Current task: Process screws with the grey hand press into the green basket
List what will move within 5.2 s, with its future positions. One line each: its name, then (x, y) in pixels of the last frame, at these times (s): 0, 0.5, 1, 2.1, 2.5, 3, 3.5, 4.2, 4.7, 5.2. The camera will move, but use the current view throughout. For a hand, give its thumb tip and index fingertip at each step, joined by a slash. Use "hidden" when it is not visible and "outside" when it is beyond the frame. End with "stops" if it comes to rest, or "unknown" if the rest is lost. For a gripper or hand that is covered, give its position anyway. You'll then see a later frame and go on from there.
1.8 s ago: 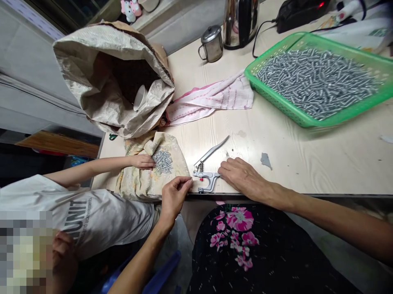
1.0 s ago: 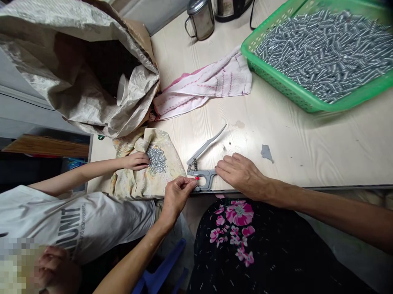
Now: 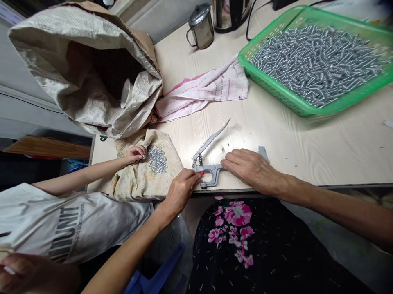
grey hand press: (212, 167) (214, 168) (212, 170) (213, 170) (221, 167) (228, 162) (212, 161) (207, 151) (201, 174) (201, 174)
small silver screw: (201, 174) (199, 178) (203, 180) (204, 182) hidden hidden hidden hidden hidden hidden
left hand: (200, 180)/(202, 178) (200, 178)/(199, 180) (205, 180)/(202, 185) (207, 179)/(202, 187) (225, 174)/(221, 154) (232, 164)/(229, 160) (239, 174)/(238, 156) (253, 190)/(245, 169) (198, 203)/(201, 197) (178, 178)/(179, 173)
right hand: (229, 165)/(228, 171) (232, 166)/(229, 172) (229, 168)/(228, 174) (229, 169)/(224, 149) (231, 170)/(229, 153) (235, 160)/(235, 160) (231, 149)/(229, 144) (199, 190)/(192, 185) unknown

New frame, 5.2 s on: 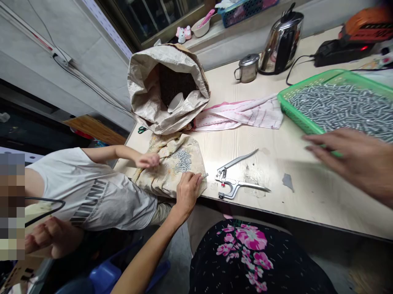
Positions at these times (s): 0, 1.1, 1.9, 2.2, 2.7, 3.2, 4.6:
small silver screw: (204, 176) (193, 168) (190, 168) (187, 171) (212, 181) (222, 189) (222, 190)
left hand: (201, 178)/(202, 175) (196, 171)/(194, 171) (190, 167)/(189, 170) (189, 171)/(188, 170) (215, 181)/(210, 183) (226, 186)/(219, 189) (229, 191)/(222, 193)
right hand: (313, 153)/(295, 139) (195, 168)/(194, 170) (194, 165)/(190, 165) (199, 174)/(198, 177) (244, 182)/(247, 183) (257, 186)/(255, 193) (256, 190)/(247, 161)

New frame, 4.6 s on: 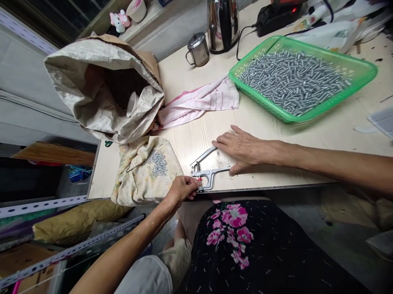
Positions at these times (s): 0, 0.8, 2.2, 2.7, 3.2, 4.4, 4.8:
grey hand press: (209, 170) (219, 163) (206, 167) (206, 167) (207, 171) stops
left hand: (206, 183)/(200, 187) (222, 170)/(221, 161) (171, 182)/(171, 179) (175, 177)/(177, 177) (194, 180)/(193, 181) (202, 184)/(198, 189) (203, 183)/(197, 190)
right hand: (230, 174)/(216, 149) (227, 167)/(229, 161) (187, 180)/(189, 177) (264, 100)/(259, 92) (219, 171)/(222, 177) (221, 173)/(222, 180) (217, 175)/(218, 170)

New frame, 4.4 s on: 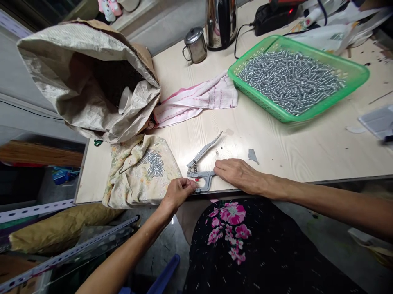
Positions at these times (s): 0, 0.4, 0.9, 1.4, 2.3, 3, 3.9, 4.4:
grey hand press: (206, 172) (207, 171) (207, 171) (208, 171) (216, 165) (213, 163) (203, 170) (203, 170)
left hand: (201, 184)/(197, 190) (202, 184)/(196, 191) (202, 184)/(196, 189) (203, 185)/(196, 189) (218, 174)/(218, 151) (226, 179)/(223, 161) (155, 179)/(157, 179) unknown
right hand: (221, 173)/(222, 180) (217, 175)/(217, 170) (222, 176)/(211, 150) (221, 174)/(213, 150) (228, 174)/(222, 156) (225, 160)/(224, 152) (184, 179)/(184, 180) (231, 123)/(230, 119)

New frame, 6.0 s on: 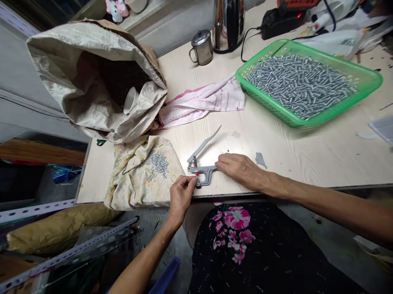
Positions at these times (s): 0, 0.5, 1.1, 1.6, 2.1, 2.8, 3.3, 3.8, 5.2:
grey hand press: (206, 168) (206, 170) (206, 170) (212, 165) (218, 166) (201, 174) (198, 179) (198, 179) (203, 177)
left hand: (196, 178)/(198, 180) (199, 180)/(198, 186) (198, 180)/(196, 188) (214, 172)/(213, 152) (219, 168)/(218, 170) (239, 193)/(232, 170) (162, 190)/(166, 189) (161, 177)/(162, 179) (192, 185)/(189, 187)
right hand: (221, 165)/(223, 173) (218, 168)/(220, 171) (219, 169)/(212, 152) (223, 172)/(216, 155) (223, 163)/(225, 169) (206, 147)/(206, 147) (193, 188)/(193, 190) (262, 89)/(250, 87) (218, 176)/(220, 180)

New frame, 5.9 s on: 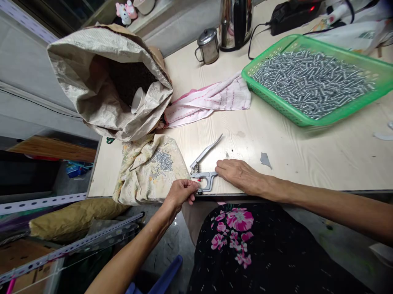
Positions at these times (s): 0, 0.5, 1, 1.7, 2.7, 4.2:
grey hand press: (208, 173) (208, 173) (208, 174) (222, 166) (207, 171) (207, 173)
left hand: (205, 184)/(199, 188) (205, 186)/(199, 190) (204, 186)/(199, 191) (224, 175)/(222, 155) (243, 193)/(233, 169) (219, 201)/(223, 191)
right hand: (222, 174)/(222, 179) (223, 176)/(210, 151) (224, 172)/(212, 158) (233, 172)/(229, 160) (215, 143)/(218, 142) (202, 164)/(204, 165)

